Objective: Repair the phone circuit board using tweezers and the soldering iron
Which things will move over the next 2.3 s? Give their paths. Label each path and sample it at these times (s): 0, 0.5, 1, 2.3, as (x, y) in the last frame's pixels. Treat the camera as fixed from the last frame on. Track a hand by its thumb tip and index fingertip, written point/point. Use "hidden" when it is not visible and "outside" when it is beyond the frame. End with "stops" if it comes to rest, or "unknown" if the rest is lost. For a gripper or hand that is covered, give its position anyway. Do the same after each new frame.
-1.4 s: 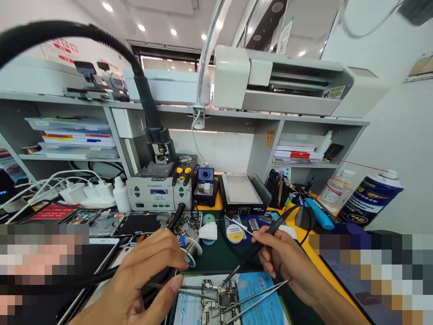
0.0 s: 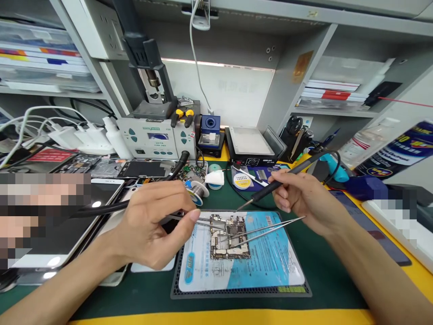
left hand: (194, 211)/(194, 222) (195, 214)/(196, 224) (191, 213)/(191, 226) (201, 218)/(200, 226)

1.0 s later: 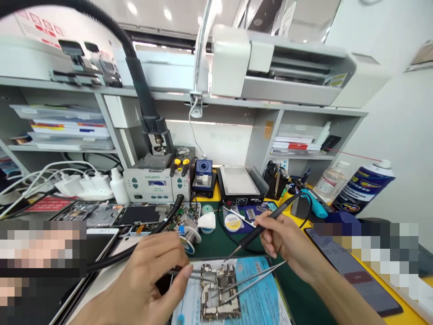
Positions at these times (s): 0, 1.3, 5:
metal tweezers: (185, 274) (188, 271) (183, 283)
left hand: (184, 265)/(183, 280) (192, 270)/(191, 280) (184, 243)/(179, 247)
right hand: (254, 214)/(264, 226) (252, 219)/(259, 229) (252, 212)/(255, 222)

